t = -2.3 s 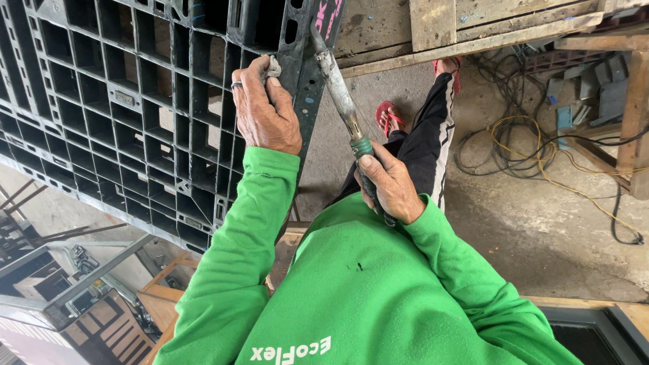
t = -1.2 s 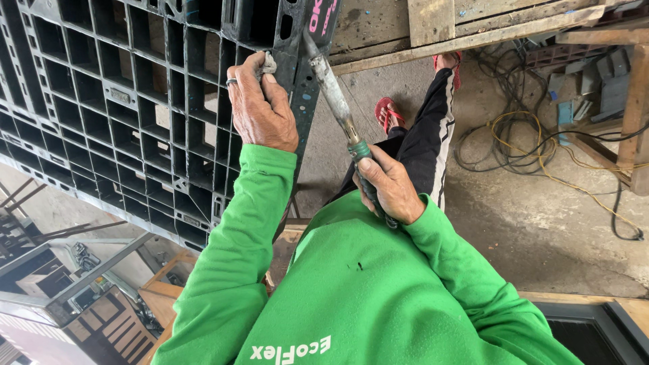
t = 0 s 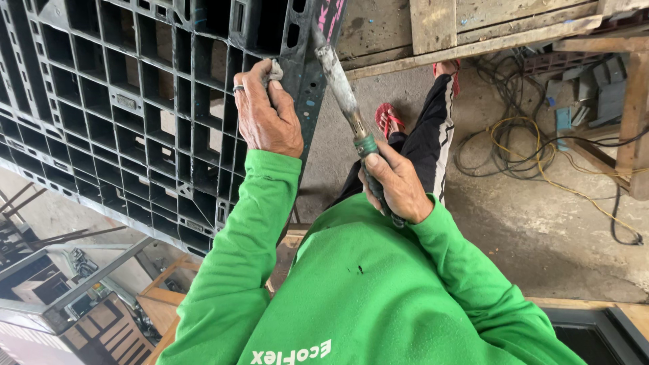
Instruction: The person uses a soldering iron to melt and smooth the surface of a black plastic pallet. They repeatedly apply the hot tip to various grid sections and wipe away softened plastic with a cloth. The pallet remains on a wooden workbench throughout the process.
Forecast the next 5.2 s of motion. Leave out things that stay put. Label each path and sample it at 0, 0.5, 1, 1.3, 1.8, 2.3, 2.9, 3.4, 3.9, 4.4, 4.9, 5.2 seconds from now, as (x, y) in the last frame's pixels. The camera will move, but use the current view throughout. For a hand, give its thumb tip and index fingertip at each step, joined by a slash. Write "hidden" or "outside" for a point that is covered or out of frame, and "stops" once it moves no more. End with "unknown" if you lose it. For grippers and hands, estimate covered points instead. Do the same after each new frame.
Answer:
soldering iron with green and black handle: (359, 130) (361, 134) (368, 141) (352, 137) (352, 131) (355, 126) (358, 124) (362, 127) (358, 128) (352, 137) (357, 127) (355, 135)
small grey cloth: (274, 71) (270, 65) (274, 60) (271, 53) (269, 47) (273, 46) stops
left hand: (274, 84)/(269, 62) (268, 79)/(264, 50) (270, 69)/(267, 45) (268, 63)/(264, 39) (266, 58)/(262, 31) (270, 54)/(265, 30) (273, 54)/(266, 30) (276, 58)/(270, 32) stops
right hand: (372, 156)/(357, 148) (372, 158)/(363, 160) (377, 164)/(366, 159) (363, 162)/(351, 160) (363, 155)/(354, 152) (364, 149)/(355, 148) (367, 150)/(358, 148) (370, 148)/(362, 146) (371, 152)/(356, 149) (364, 162)/(351, 160) (370, 150)/(355, 147) (367, 160)/(351, 154)

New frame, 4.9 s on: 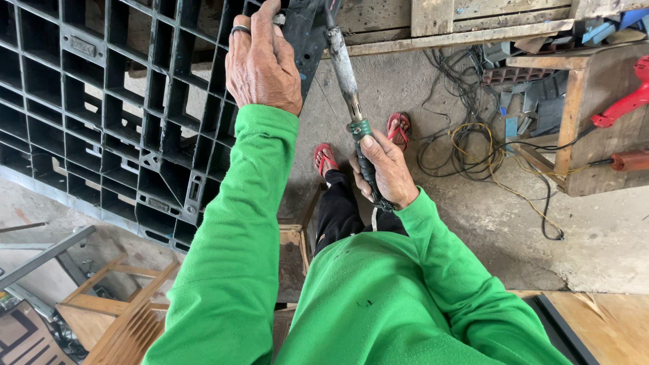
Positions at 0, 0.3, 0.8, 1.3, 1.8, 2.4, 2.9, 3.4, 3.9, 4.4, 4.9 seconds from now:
soldering iron with green and black handle: (355, 114) (353, 122) (345, 126) (335, 122) (337, 120) (355, 106) (363, 89) (361, 96) (358, 101) (355, 108) (340, 110)
small grey cloth: (279, 19) (279, 18) (277, 13) (277, 14) (277, 12) (276, 8) (275, 11) (276, 15) (275, 12) (277, 12) outside
left hand: (277, 30)/outside (276, 29)/(275, 0) (274, 27)/outside (272, 23)/outside (274, 21)/outside (273, 18)/outside (272, 20)/outside (272, 21)/outside (272, 21)/outside (273, 18)/outside (271, 6)/outside
right hand: (368, 138)/(351, 136) (365, 147)/(347, 142) (352, 156)/(340, 141) (340, 150)/(328, 140) (342, 147)/(330, 140) (365, 134)/(349, 131) (372, 118)/(357, 113) (371, 120)/(359, 114) (367, 129)/(354, 130) (364, 135)/(349, 131) (344, 141)/(333, 139)

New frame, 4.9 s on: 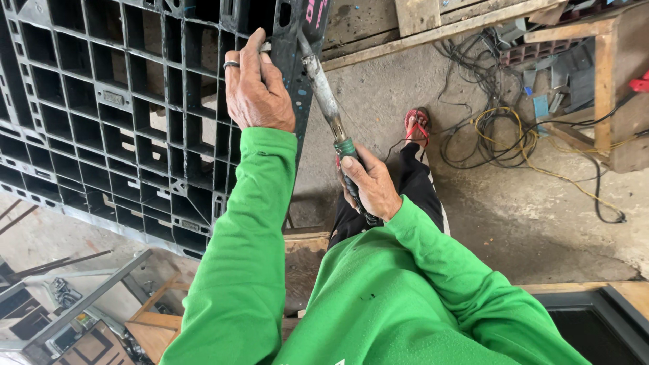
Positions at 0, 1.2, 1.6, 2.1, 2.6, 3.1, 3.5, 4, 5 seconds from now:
soldering iron with green and black handle: (339, 132) (339, 125) (346, 120) (347, 124) (347, 126) (351, 127) (347, 131) (344, 127) (354, 128)
right hand: (346, 160)/(337, 159) (348, 151)/(339, 148) (358, 145)/(348, 139) (361, 148)/(347, 150) (356, 151)/(345, 154) (362, 149)/(350, 148) (357, 157)/(345, 158) (352, 154)/(344, 155) (365, 155)/(355, 155)

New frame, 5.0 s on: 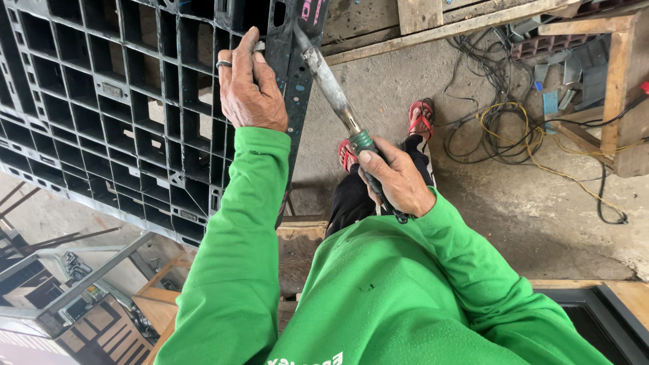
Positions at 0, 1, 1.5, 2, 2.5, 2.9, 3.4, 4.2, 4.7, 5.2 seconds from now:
soldering iron with green and black handle: (353, 127) (370, 130) (436, 144) (476, 142) (460, 146) (418, 182) (394, 177) (352, 172) (314, 190) (272, 169)
small grey cloth: (259, 46) (251, 38) (302, 111) (332, 154) (352, 183) (353, 260) (359, 259) (305, 280) (250, 239) (251, 217)
left hand: (257, 56)/(253, 32) (254, 60)/(242, 23) (320, 36)/(311, 25) (318, 44)/(309, 30) (358, 180)/(353, 175) (346, 258)/(344, 247) (358, 259)/(356, 259) (284, 273)/(290, 273) (250, 231)/(242, 230) (246, 208)/(239, 208)
right hand: (363, 155)/(353, 153) (383, 155)/(374, 162) (444, 171)/(425, 165) (486, 173)/(466, 160) (477, 176)/(458, 156) (434, 209)/(419, 190) (411, 205)/(401, 183) (370, 202)/(362, 177) (346, 206)/(321, 187) (312, 166)/(270, 168)

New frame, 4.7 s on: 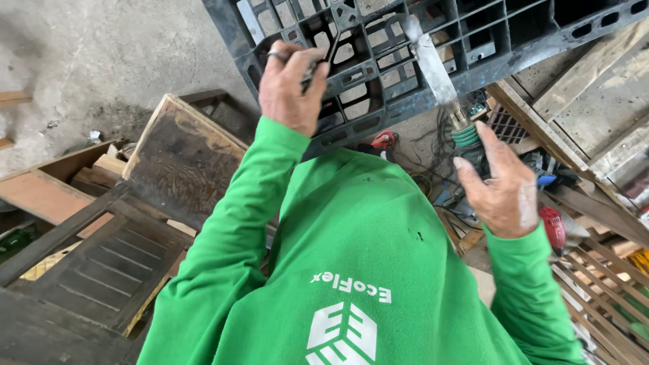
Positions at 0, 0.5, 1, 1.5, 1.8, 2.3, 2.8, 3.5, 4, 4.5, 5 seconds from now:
soldering iron with green and black handle: (457, 117) (473, 54) (476, 54) (470, 55) (462, 44) (451, 20) (446, 21) (442, 27) (452, 42) (419, 106) (436, 94)
small grey cloth: (309, 73) (336, 57) (329, 54) (325, 46) hidden hidden hidden (323, 1) (315, 0) outside outside
left hand: (323, 67)/(318, 54) (346, 42)/(344, 33) (342, 36)/(339, 28) (342, 32)/(336, 19) (351, 6)/outside (352, 13)/outside (352, 11)/(362, 2) outside outside outside outside
right hand: (460, 159)/(480, 123) (508, 101)/(496, 53) (504, 91)/(495, 48) (495, 92)/(492, 45) (496, 90)/(483, 42) (505, 38)/(472, 19) (481, 53)/(463, 17) (466, 71)/(454, 29) (489, 86)/(473, 40) (421, 146)/(435, 111) (437, 139)/(459, 96)

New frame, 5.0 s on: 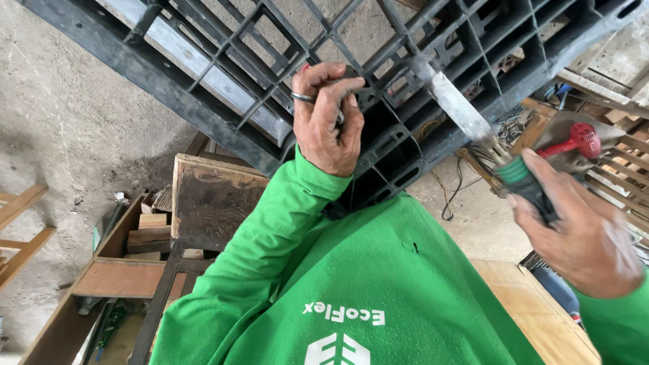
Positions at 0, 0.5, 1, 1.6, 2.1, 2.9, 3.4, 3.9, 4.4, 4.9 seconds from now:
soldering iron with green and black handle: (497, 154) (513, 156) (546, 132) (541, 137) (513, 132) (521, 113) (549, 207) (585, 275) (472, 274) (469, 236)
small grey cloth: (340, 117) (347, 123) (351, 121) (347, 124) (341, 123) (369, 119) (358, 97) hidden hidden hidden
left hand: (348, 95)/(355, 81) (355, 103)/(363, 89) (357, 97)/(365, 83) (352, 103)/(358, 91) (344, 106)/(351, 99) (374, 108)/(387, 94) (370, 86)/(385, 77) (359, 159)/(403, 171) (276, 257)/(287, 262) (286, 215)/(308, 213)
right hand: (515, 208)/(529, 156) (579, 201)/(550, 158) (581, 196)/(565, 162) (615, 179)/(576, 147) (582, 164)/(550, 141) (572, 156)/(548, 132) (523, 290)/(533, 255) outside/(543, 314) (413, 307)/(422, 289) (449, 297)/(486, 310)

